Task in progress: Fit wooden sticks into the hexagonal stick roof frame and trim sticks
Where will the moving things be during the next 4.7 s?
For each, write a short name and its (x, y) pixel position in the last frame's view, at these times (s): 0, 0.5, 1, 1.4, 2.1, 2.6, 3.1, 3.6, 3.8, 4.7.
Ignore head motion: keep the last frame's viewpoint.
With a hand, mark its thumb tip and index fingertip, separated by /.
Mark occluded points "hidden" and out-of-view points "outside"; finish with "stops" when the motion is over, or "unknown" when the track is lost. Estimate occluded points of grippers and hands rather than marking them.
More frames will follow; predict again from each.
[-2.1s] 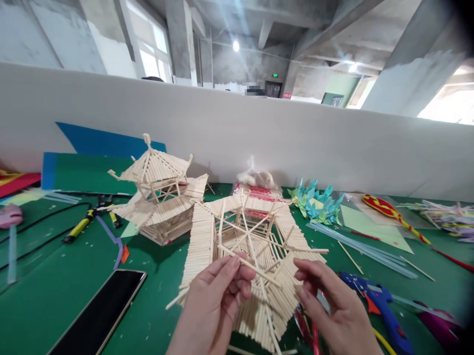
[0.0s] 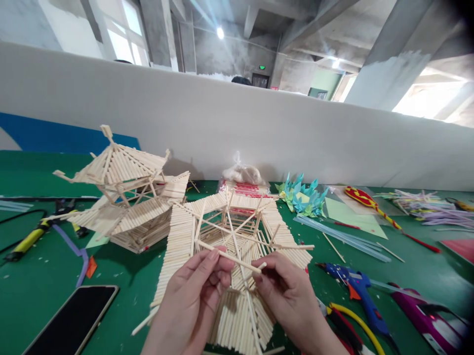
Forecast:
wooden stick: (229, 256) (229, 254) (230, 253) (229, 253) (233, 255) (225, 255) (203, 248) (200, 246) (201, 246) (225, 252)
left hand: (228, 253)/(225, 256) (229, 252)/(227, 251) (230, 252)/(227, 253) (229, 251)/(226, 253) (233, 275)/(228, 273) (180, 257)/(187, 242) (187, 252)/(200, 237) (188, 249)/(204, 234) (188, 248)/(205, 236) (191, 252)/(197, 233)
right hand: (257, 275)/(251, 272) (257, 276)/(251, 275) (257, 275)/(252, 274) (256, 275)/(250, 275) (256, 275)/(250, 274) (269, 267)/(262, 253) (206, 254)/(204, 253) (203, 249)/(210, 259) (204, 250)/(210, 260) (280, 249)/(271, 239)

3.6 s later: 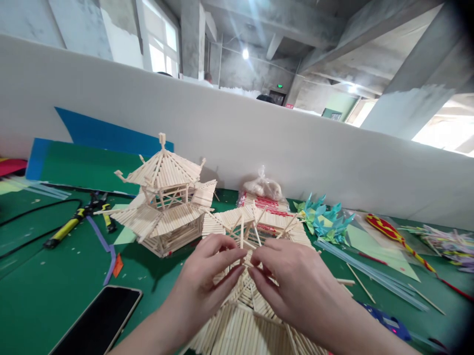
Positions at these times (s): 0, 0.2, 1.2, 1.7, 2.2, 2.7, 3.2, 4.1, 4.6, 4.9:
wooden stick: (250, 263) (251, 263) (278, 275) stops
left hand: (237, 265)/(258, 252) (238, 264)/(258, 254) (241, 269)/(250, 250) (248, 271)/(242, 267) (250, 272)/(246, 280) (248, 270)/(244, 279) (248, 272)/(243, 283) (249, 270)/(242, 283) (247, 272)/(241, 272) (250, 273)/(245, 278)
right hand: (254, 268)/(260, 280) (256, 269)/(261, 280) (340, 282)/(328, 269) (311, 305)/(306, 298) (309, 301)/(305, 305) (309, 300)/(306, 309) (311, 300)/(305, 307) (311, 300)/(308, 311) (309, 303)/(304, 303) (313, 301)/(308, 309)

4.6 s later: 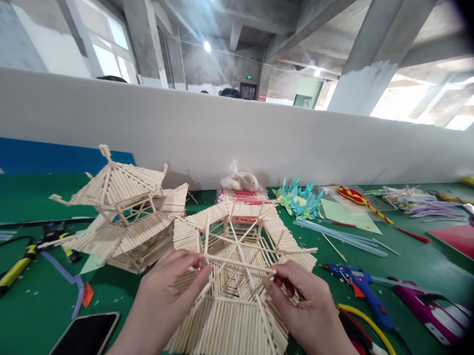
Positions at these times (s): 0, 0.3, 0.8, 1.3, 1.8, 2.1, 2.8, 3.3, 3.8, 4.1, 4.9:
wooden stick: (240, 263) (240, 263) (240, 264) (240, 263) (240, 264) (239, 264) (218, 262) (219, 262) (221, 262) (238, 264) (266, 270)
left hand: (211, 268)/(207, 269) (213, 268)/(210, 274) (210, 264)/(211, 278) (209, 263)/(207, 282) (215, 262)/(211, 277) (213, 264)/(203, 290) (207, 263)/(205, 290) (207, 261)/(206, 287) (209, 265)/(212, 273) (198, 277)/(199, 264) (259, 274)/(265, 274)
right hand: (271, 281)/(267, 282) (273, 278)/(270, 286) (272, 279)/(269, 286) (273, 281)/(270, 286) (272, 281)/(269, 285) (266, 281)/(260, 263) (226, 265)/(229, 275) (226, 265)/(229, 276) (227, 265)/(226, 269) (282, 250)/(273, 243) (274, 278)/(269, 286)

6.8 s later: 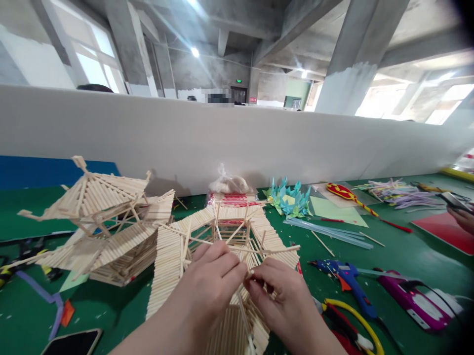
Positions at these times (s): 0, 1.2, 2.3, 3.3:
hexagonal stick roof frame: (224, 270) (224, 270) (225, 264) (222, 260)
wooden stick: (247, 273) (221, 261) stops
red and clear chopstick packet: hidden (307, 348) outside outside
left hand: (236, 277)/(250, 277) outside (183, 342)/(176, 324) (182, 333)/(176, 318)
right hand: (253, 281)/(248, 293) (307, 282)/(303, 265) (300, 304)/(297, 303) (301, 289)/(300, 274)

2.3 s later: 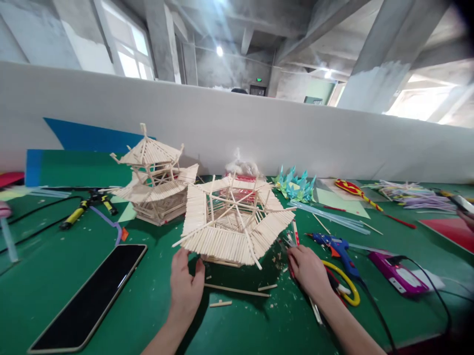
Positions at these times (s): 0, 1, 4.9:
hexagonal stick roof frame: (233, 220) (231, 219) (249, 237)
red and clear chopstick packet: (311, 299) (308, 283) hidden
left hand: (202, 253)/(197, 243) (200, 253)/(196, 244) (218, 268)/(217, 261)
right hand: (290, 254)/(288, 255) (292, 241)/(293, 232) unknown

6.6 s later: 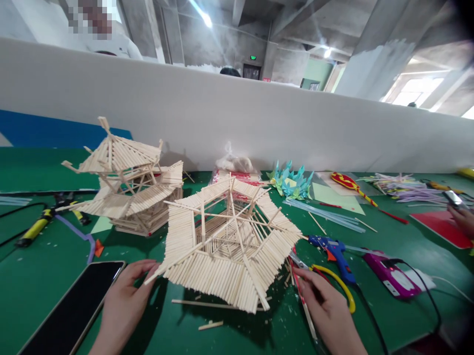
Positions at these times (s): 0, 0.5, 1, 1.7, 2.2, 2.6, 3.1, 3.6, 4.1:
wooden stick: (317, 223) (317, 223) (317, 223) (315, 214) (256, 233) (219, 250) (219, 242) (221, 237) (221, 237)
left hand: (157, 269)/(158, 268) (162, 307)/(163, 296) (200, 305)/(216, 305) unknown
right hand: (301, 284)/(294, 275) (320, 285)/(318, 276) (312, 261)/(308, 253) (313, 216)/(315, 213) (279, 248)/(275, 250) (245, 255)/(243, 259) (246, 254)/(239, 251) (241, 243)/(237, 246) (240, 244)/(237, 248)

